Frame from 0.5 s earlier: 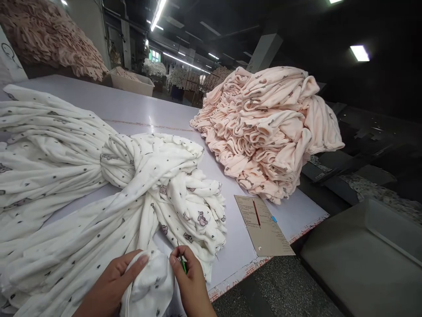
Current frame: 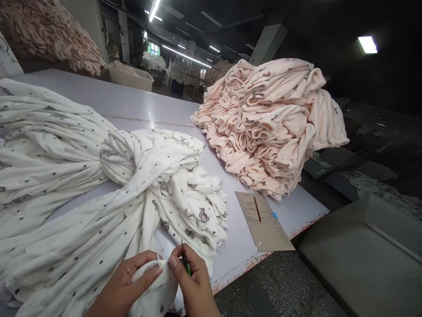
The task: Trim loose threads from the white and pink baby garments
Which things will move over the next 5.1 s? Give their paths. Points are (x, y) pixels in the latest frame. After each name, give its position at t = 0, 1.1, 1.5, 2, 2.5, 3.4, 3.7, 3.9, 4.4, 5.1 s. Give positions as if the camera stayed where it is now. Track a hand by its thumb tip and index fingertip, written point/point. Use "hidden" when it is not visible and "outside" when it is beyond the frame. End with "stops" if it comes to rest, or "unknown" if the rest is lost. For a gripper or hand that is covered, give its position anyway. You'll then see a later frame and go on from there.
green-handled thread snips: (186, 262) (179, 277) (177, 279) (183, 286) (182, 290) (210, 267) (207, 258) (193, 272) (201, 272) (176, 277)
white printed baby garment: (153, 280) (150, 281) (150, 282) (152, 282) (151, 283) (121, 253) (115, 248) hidden hidden hidden
white printed baby garment: hidden hidden hidden hidden hidden (182, 239) (183, 244) (173, 268) (162, 277) (158, 266)
left hand: (165, 261)/(162, 270) (165, 263)/(162, 269) (168, 267)/(163, 276) (143, 280)/(148, 292) (141, 284)/(150, 303) unknown
right hand: (170, 255)/(172, 266) (165, 274)/(168, 285) (165, 275)/(164, 289) (172, 284)/(176, 300) (171, 291)/(173, 305) (197, 261)/(197, 272) (198, 259)/(199, 253) (179, 272)/(176, 274) (186, 267)/(187, 254) (174, 274)/(169, 272)

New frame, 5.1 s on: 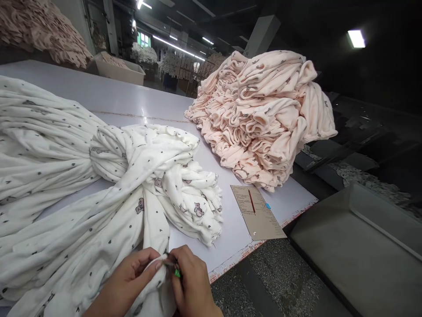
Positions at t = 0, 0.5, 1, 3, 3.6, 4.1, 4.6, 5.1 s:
green-handled thread snips: (174, 269) (181, 273) (181, 274) (202, 233) (188, 251) (183, 254) (182, 257) (199, 254)
white printed baby garment: (156, 260) (155, 261) (156, 263) (121, 235) hidden hidden hidden hidden
white printed baby garment: hidden hidden hidden (177, 211) (159, 228) (161, 224) (164, 228) (167, 228)
left hand: (165, 259)/(165, 274) (163, 259)/(160, 272) (166, 265)/(170, 270) (144, 275)/(151, 255) (139, 245)/(149, 231) (149, 250)/(161, 223) (152, 244)/(158, 230) (146, 244)/(162, 221)
right hand: (171, 266)/(166, 265) (169, 277)/(172, 282) (169, 275)/(172, 285) (195, 227)/(192, 226) (173, 251)/(175, 236) (174, 255)/(168, 251) (161, 260)/(170, 245) (190, 244)/(187, 252)

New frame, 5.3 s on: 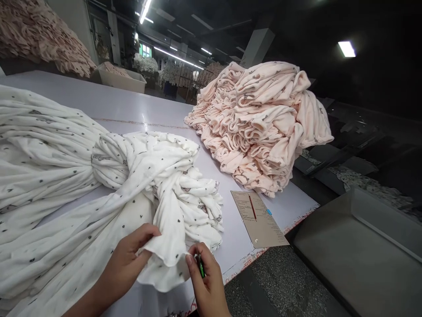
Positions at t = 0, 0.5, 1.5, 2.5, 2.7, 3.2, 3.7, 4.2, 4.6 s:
green-handled thread snips: (200, 266) (178, 273) (195, 242) (185, 251) (183, 251) (231, 244) (205, 250) (207, 257) (188, 269)
white printed baby garment: (168, 242) (163, 238) (163, 242) (162, 234) (162, 235) (132, 234) (106, 234) stops
white printed baby garment: hidden hidden hidden hidden hidden (197, 236) (184, 238) (178, 238) (177, 241)
left hand: (157, 241)/(162, 240) (163, 248)/(160, 242) (169, 227)/(169, 239) (173, 237)/(172, 242) (172, 241)/(172, 247) unknown
right hand: (188, 256)/(187, 264) (166, 271)/(167, 269) (186, 235)/(186, 227) (177, 250)/(176, 253) (176, 248)/(174, 258) (225, 238)/(221, 243) (194, 248)/(196, 241) (195, 246)/(193, 242) (179, 271)/(178, 275)

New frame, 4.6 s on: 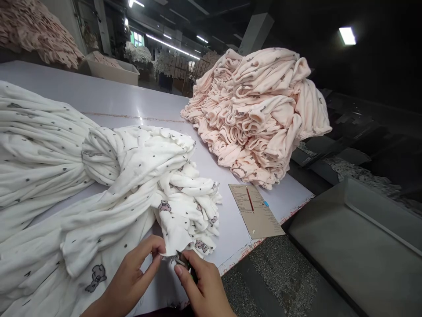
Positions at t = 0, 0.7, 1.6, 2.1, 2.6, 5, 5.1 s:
green-handled thread snips: (185, 263) (179, 266) (198, 239) (193, 251) (186, 259) (179, 273) (186, 275)
white printed baby garment: (174, 236) (175, 236) (176, 234) (175, 231) (176, 233) (74, 264) (74, 264)
left hand: (160, 251)/(163, 256) (163, 254)/(164, 260) (176, 237)/(178, 245) (178, 249)/(179, 255) (175, 247)/(176, 253) (155, 260)/(155, 239) (144, 245)/(147, 234)
right hand: (177, 265)/(176, 269) (171, 269)/(171, 278) (189, 237)/(187, 233) (181, 243)/(180, 253) (182, 261)/(179, 256) (163, 271)/(161, 282) (168, 267)/(166, 267)

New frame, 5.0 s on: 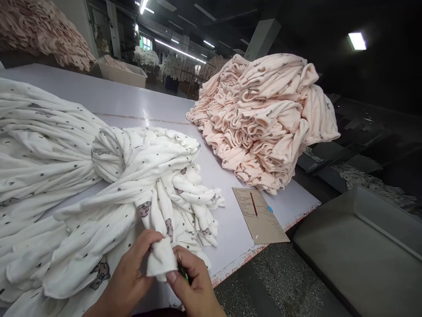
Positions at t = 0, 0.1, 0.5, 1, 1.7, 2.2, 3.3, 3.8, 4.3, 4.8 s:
green-handled thread snips: (184, 273) (191, 275) (187, 267) (190, 268) (179, 258) (183, 264) (180, 268) (196, 262) (199, 267) (193, 258)
white printed baby garment: (160, 242) (155, 239) (153, 241) (156, 244) (153, 251) (153, 252) (153, 243) (118, 245) (84, 247) (84, 247)
white printed baby garment: hidden hidden hidden hidden hidden hidden hidden (178, 243) (178, 251) (169, 266)
left hand: (159, 259)/(160, 238) (149, 244)/(152, 233) (140, 249)/(138, 232) (154, 250)/(163, 246) (164, 240)/(163, 242) (160, 238)/(160, 237) (158, 260)/(164, 260) unknown
right hand: (168, 270)/(166, 280) (173, 266)/(171, 266) (175, 261)/(173, 262) (176, 261)/(178, 271) (166, 254)/(167, 259) (172, 263)/(169, 263) (171, 269)/(174, 282) (189, 258)/(190, 272) (191, 265)/(194, 271) (186, 257)/(177, 275)

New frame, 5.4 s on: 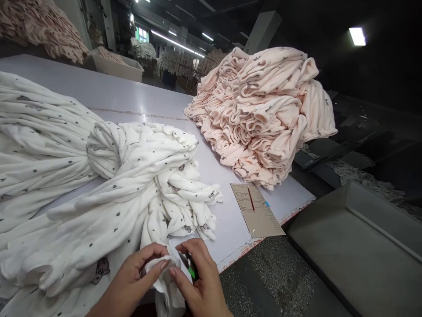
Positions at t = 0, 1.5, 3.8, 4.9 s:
green-handled thread snips: (189, 266) (182, 264) (156, 279) (187, 242)
white printed baby garment: (162, 262) (157, 262) (83, 245) hidden
left hand: (170, 258)/(172, 265) (172, 258)/(174, 270) (130, 285)/(141, 257) (152, 237)/(150, 244)
right hand: (177, 266)/(177, 256) (174, 265)/(175, 274) (145, 285)/(148, 281) (175, 236)/(176, 236)

